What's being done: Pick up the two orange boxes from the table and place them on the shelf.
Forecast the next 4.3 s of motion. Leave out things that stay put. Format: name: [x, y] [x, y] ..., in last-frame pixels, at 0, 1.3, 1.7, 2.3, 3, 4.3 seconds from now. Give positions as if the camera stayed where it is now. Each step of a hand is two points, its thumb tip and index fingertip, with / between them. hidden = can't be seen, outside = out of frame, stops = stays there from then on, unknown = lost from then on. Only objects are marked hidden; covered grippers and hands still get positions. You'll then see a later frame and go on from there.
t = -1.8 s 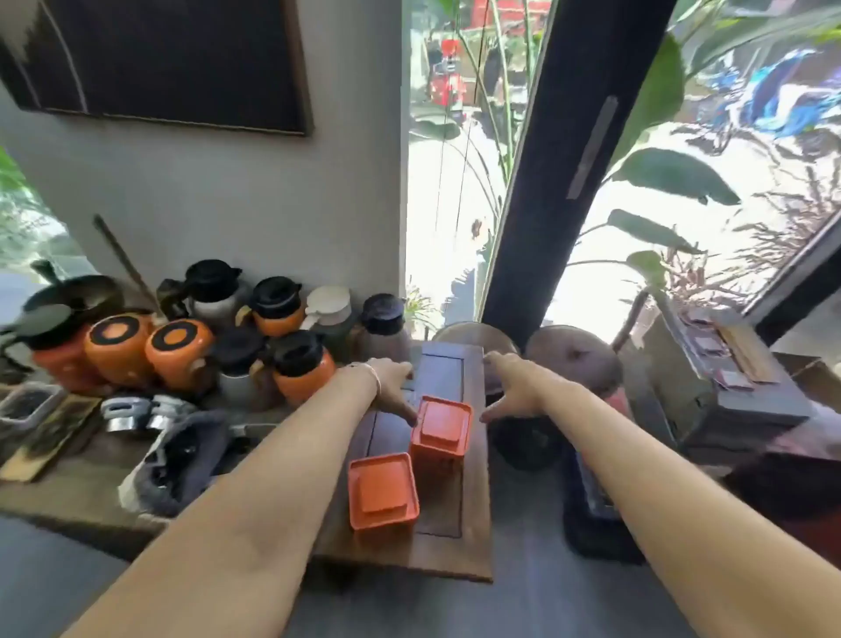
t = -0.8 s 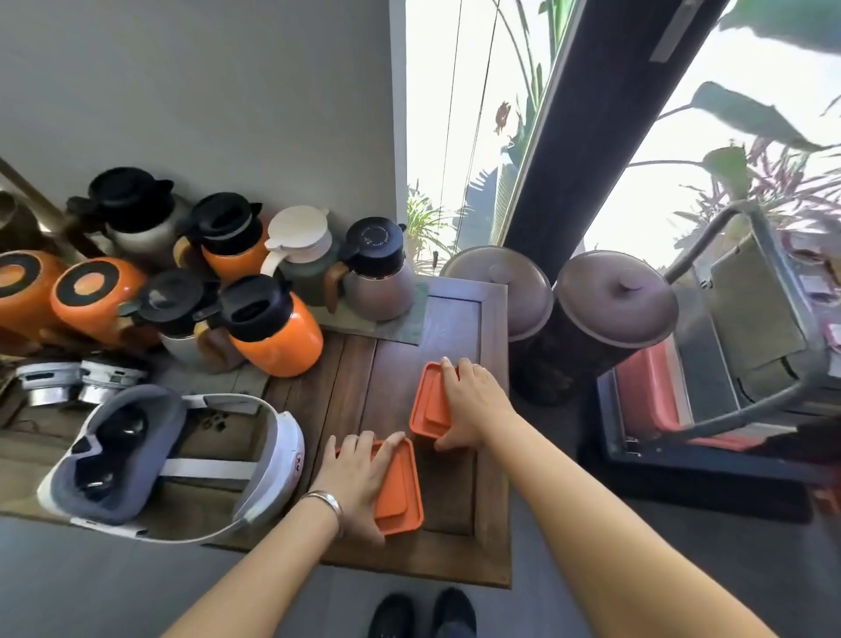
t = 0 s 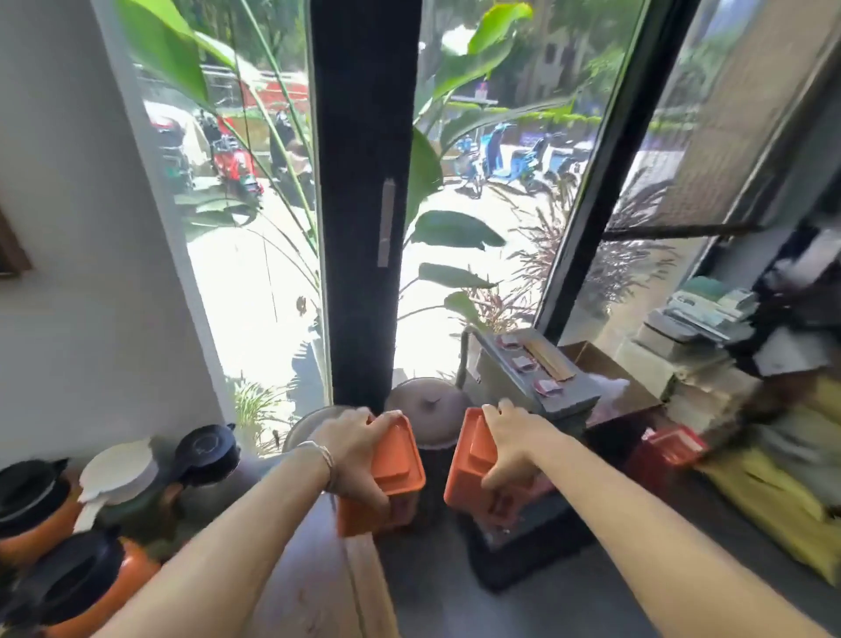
orange square tea tin: [381, 479] outside outside outside hidden outside
left hand: [396, 503]/[401, 412] outside unknown

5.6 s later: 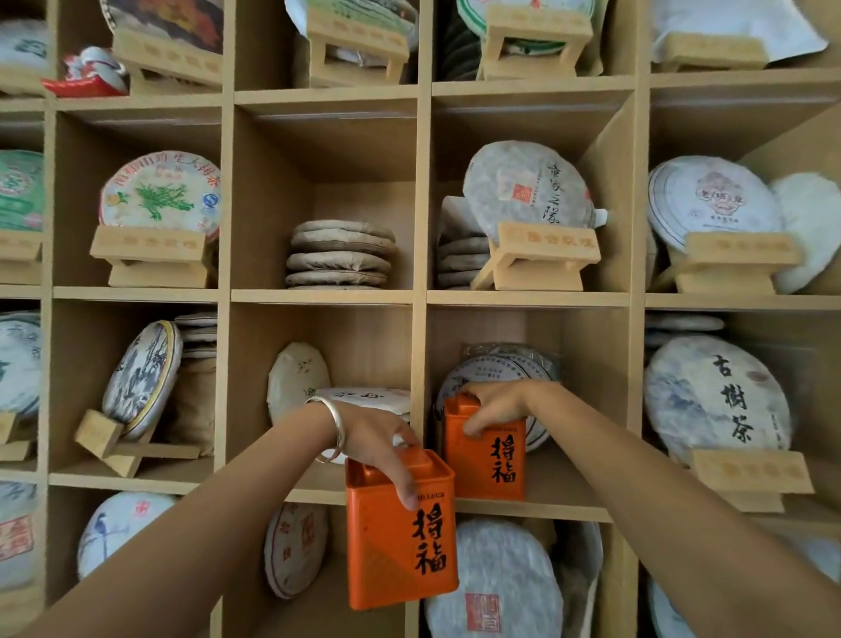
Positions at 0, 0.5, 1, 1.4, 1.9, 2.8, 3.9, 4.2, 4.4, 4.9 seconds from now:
orange square tea tin: [484, 450] [504, 469] stops
orange square tea tin: [402, 529] [453, 506] [550, 469] [588, 430] [570, 439] [571, 462] [569, 454] [569, 453] [569, 453] [574, 461]
left hand: [413, 494]/[421, 443] [473, 481]/[473, 436] [582, 454]/[568, 394] [566, 475]/[551, 412] [562, 467]/[543, 421] [568, 471]/[528, 409] [553, 462]/[538, 405] [554, 462]/[540, 405] [555, 462]/[540, 403] [493, 442]/[486, 399]
right hand: [468, 438]/[456, 397] [482, 408]/[470, 350] [579, 489]/[548, 388] [614, 458]/[613, 353] [581, 448]/[585, 396] [577, 470]/[605, 425] [582, 456]/[602, 419] [584, 458]/[605, 422] [585, 456]/[605, 420] [529, 457]/[538, 411]

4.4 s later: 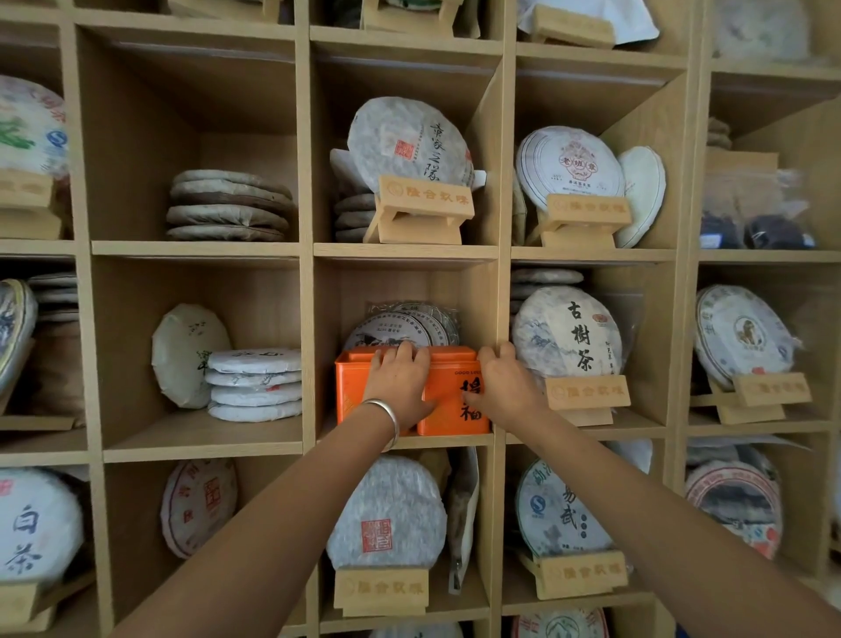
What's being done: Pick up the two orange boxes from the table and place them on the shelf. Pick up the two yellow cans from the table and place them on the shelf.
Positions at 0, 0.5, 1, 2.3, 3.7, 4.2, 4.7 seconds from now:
left hand: [437, 398]/[426, 349] [380, 383]/[376, 346] [361, 380]/[362, 358] [359, 372]/[364, 358] [440, 369]/[437, 354] [440, 353]/[436, 341] [538, 409]/[537, 398]
right hand: [461, 390]/[480, 359] [410, 393]/[420, 353] [389, 383]/[391, 363] [391, 380]/[392, 363] [467, 372]/[467, 354] [461, 374]/[465, 352] [578, 419]/[589, 398]

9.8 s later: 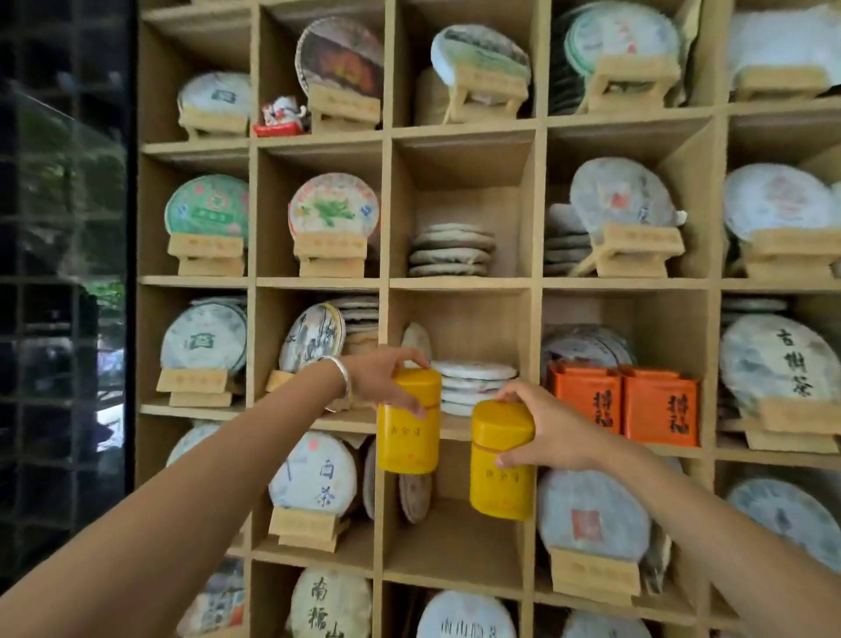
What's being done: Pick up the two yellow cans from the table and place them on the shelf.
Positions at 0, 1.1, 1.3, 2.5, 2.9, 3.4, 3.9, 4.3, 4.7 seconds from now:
yellow tea can: [409, 421] [419, 390] [418, 390] [410, 388] stops
yellow tea can: [502, 459] [468, 393] [470, 393] [456, 391] stops
left hand: [423, 411]/[430, 364] [432, 378]/[437, 349] [428, 380]/[433, 349] [421, 381]/[433, 350] [438, 377]/[447, 348] [437, 378]/[447, 351] [434, 376]/[448, 351] [440, 372]/[448, 351] [441, 372]/[448, 352]
right hand: [493, 464]/[493, 399] [449, 384]/[459, 346] [457, 397]/[483, 352] [449, 402]/[465, 375] [453, 425]/[472, 394] stops

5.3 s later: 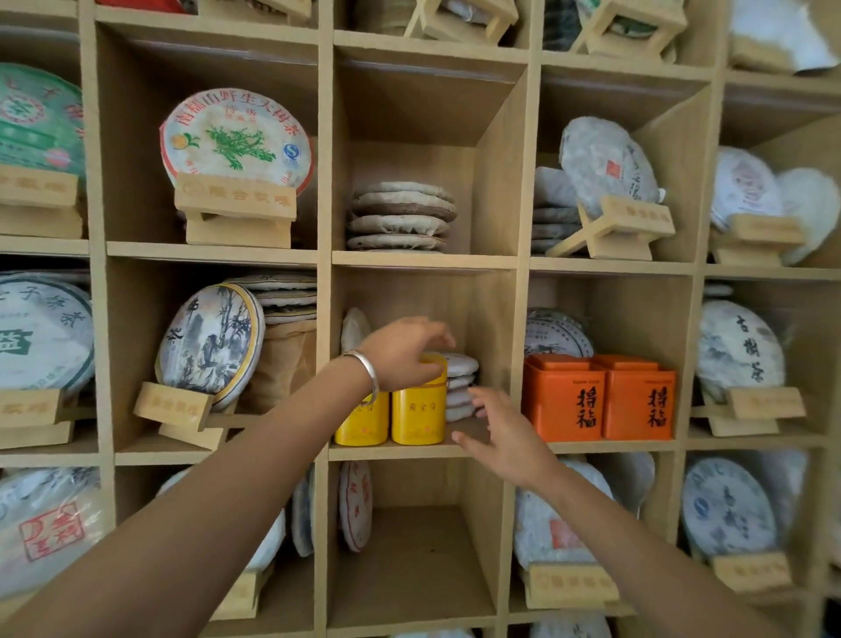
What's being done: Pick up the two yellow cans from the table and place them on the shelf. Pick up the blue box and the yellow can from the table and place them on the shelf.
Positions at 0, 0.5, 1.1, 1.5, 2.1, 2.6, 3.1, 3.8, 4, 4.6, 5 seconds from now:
left hand: [439, 363]/[449, 342] [681, 535]/[696, 510] unknown
right hand: [451, 432]/[465, 388] [795, 615]/[817, 551] unknown

